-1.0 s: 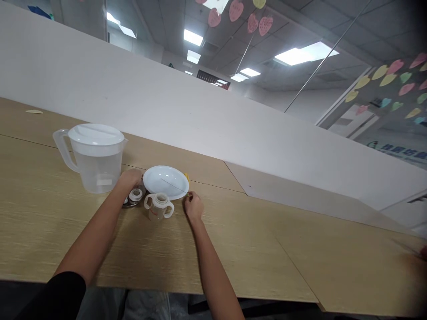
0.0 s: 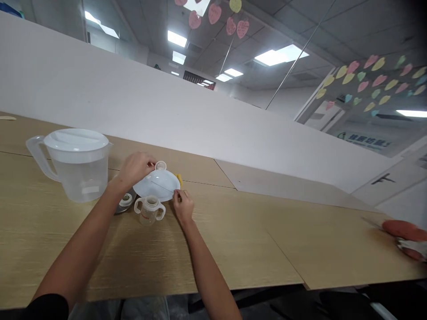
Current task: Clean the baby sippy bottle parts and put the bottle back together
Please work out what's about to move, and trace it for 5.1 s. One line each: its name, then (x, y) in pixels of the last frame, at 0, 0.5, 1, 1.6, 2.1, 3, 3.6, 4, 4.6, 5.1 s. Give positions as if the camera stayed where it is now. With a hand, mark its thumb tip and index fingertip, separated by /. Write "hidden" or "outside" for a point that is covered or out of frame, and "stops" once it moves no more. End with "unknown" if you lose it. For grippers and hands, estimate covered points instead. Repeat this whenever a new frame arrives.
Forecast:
clear silicone nipple: (161, 166) (165, 164) (161, 161) (161, 157) (160, 158) (161, 158) (162, 160) (166, 161) stops
thin wire cleaning brush: (164, 188) (163, 186) (193, 153) (182, 165) (178, 164) (178, 164) (174, 166) (178, 168) (173, 164) (177, 162)
left hand: (156, 165)/(156, 168) (158, 163)/(160, 165) (156, 161)/(158, 163) (158, 157)/(160, 160) (157, 158)/(160, 161) (156, 159)/(159, 161) (157, 158)/(161, 161) (162, 159)/(165, 163) (162, 157)/(162, 164) (166, 157)/(167, 164)
right hand: (176, 192)/(173, 192) (173, 193)/(168, 190) (217, 170)/(231, 164) (202, 171)/(208, 167) (198, 172)/(197, 170) (198, 172)/(196, 169) (182, 171)/(178, 169) (192, 177)/(197, 168) (173, 170)/(171, 164) (169, 162)/(165, 160)

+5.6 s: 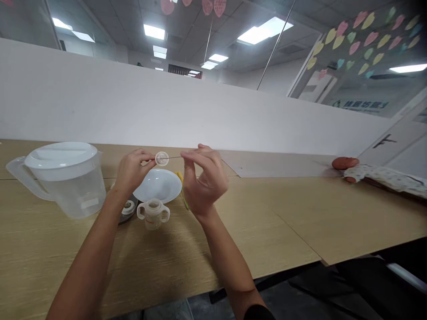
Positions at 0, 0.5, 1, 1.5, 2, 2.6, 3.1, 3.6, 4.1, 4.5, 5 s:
clear silicone nipple: (162, 158) (155, 165) (155, 183) (154, 188) (156, 185) (159, 180) (156, 197) (156, 187) (155, 175) (158, 171) (163, 170)
thin wire cleaning brush: (175, 157) (208, 150) (175, 171) hidden hidden hidden hidden hidden hidden hidden hidden
white screw collar ring: (128, 206) (128, 206) (128, 206) (128, 206) (128, 206) (128, 206) (128, 206) (126, 205) (155, 180) (159, 176) (166, 175)
left hand: (155, 160)/(157, 161) (150, 165)/(152, 166) (149, 179)/(152, 182) (145, 195)/(149, 195) (152, 186)/(153, 190) (150, 180)/(154, 185) (137, 195)/(144, 193) (123, 202)/(128, 200) (156, 171)/(159, 172) (154, 165)/(156, 164) (159, 169)/(161, 170)
right hand: (190, 156)/(174, 152) (249, 150)/(253, 151) (179, 159)/(173, 158) (182, 172)/(180, 175) (168, 173)/(172, 175) (155, 181)/(151, 181) (156, 199)/(153, 194) (153, 202)/(149, 190) (149, 185)/(148, 155) (150, 180)/(153, 149) (153, 176)/(154, 165)

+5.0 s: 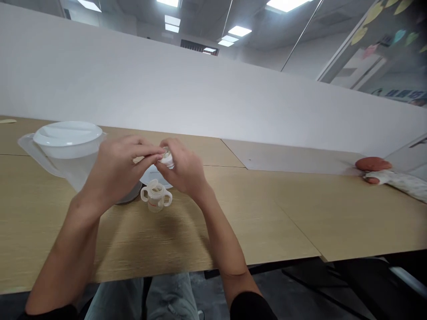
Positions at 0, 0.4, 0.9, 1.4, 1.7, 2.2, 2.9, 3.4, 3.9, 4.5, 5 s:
clear silicone nipple: (165, 155) (157, 164) (150, 159) (148, 178) (151, 179) (153, 182) hidden hidden hidden hidden hidden
white screw collar ring: (167, 159) (159, 169) (159, 164) (148, 184) (151, 186) (152, 189) (154, 190) (154, 190) (154, 188) (154, 186) (149, 184)
left hand: (161, 152)/(163, 154) (154, 159)/(154, 153) (153, 191)/(148, 169) (159, 195)/(149, 171) (160, 196)/(151, 172) (159, 195)/(154, 175) (158, 196)/(155, 180) (159, 195)/(157, 180) (158, 194)/(156, 180) (162, 197)/(156, 177) (160, 195)/(153, 176)
right hand: (156, 159)/(158, 149) (153, 174)/(155, 167) (144, 161)/(147, 163) (139, 179)/(149, 183) (152, 185)/(148, 180) (161, 182)/(151, 181) (155, 177)/(155, 176) (157, 181)/(152, 177) (153, 190)/(151, 176) (148, 190)/(155, 179) (149, 186)/(152, 178)

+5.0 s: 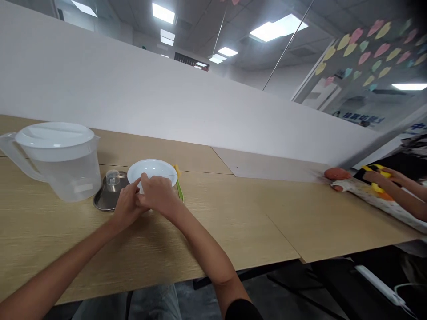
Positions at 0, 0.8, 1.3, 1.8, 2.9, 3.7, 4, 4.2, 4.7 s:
white screw collar ring: (141, 189) (146, 195) (146, 195) (145, 199) (147, 200) (147, 201) (146, 200) (145, 199) (149, 197)
clear dome bottle cap: (113, 179) (116, 178) (114, 165) (132, 178) (147, 191) (148, 191) (147, 192) (145, 192) (150, 189)
left hand: (152, 201)/(145, 182) (121, 184)/(125, 178) (118, 172)/(110, 163) (131, 189)/(123, 184) (152, 205)/(147, 180) (154, 206)/(145, 178) (154, 206)/(145, 178) (154, 207)/(147, 179) (155, 207)/(150, 185)
right hand: (142, 192)/(145, 184) (146, 188)/(151, 186) (145, 184)/(150, 186) (141, 188)/(140, 166) (154, 200)/(139, 191) (152, 201)/(142, 194) (151, 203)/(145, 187) (151, 203)/(144, 187) (148, 202)/(145, 189)

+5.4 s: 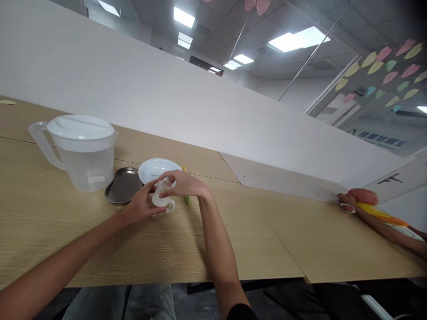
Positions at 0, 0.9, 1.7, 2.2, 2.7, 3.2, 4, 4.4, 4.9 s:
clear silicone nipple: hidden (162, 190) (163, 190) (163, 189) (189, 158) (173, 168) (181, 167) (178, 167) (177, 167)
white screw collar ring: (160, 197) (161, 195) (158, 198) (163, 195) (183, 160) (170, 171) (177, 168) (174, 169) (173, 168)
left hand: (165, 208)/(160, 181) (165, 206)/(158, 176) (166, 208)/(163, 178) (164, 208)/(161, 178) (164, 207)/(158, 175) (155, 192)/(158, 176) (151, 183)/(155, 183) (152, 181)/(154, 182) (154, 182)/(156, 183)
right hand: (159, 197)/(157, 184) (163, 179)/(167, 179) (162, 202)/(158, 203) (169, 183)/(159, 182) (195, 155)/(191, 149) (176, 165)/(172, 161) (185, 162)/(182, 164) stops

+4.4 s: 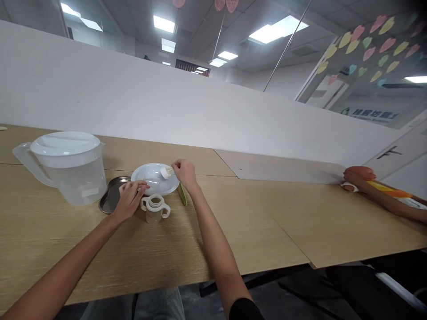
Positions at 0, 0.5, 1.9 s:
clear silicone nipple: (169, 171) (168, 170) (160, 172)
white screw collar ring: (166, 172) (165, 172) (141, 180)
left hand: (144, 187)/(148, 188) (146, 188)/(151, 189) (144, 185)/(140, 172)
right hand: (173, 165)/(172, 167) (173, 164)/(171, 167) (160, 170)/(160, 170)

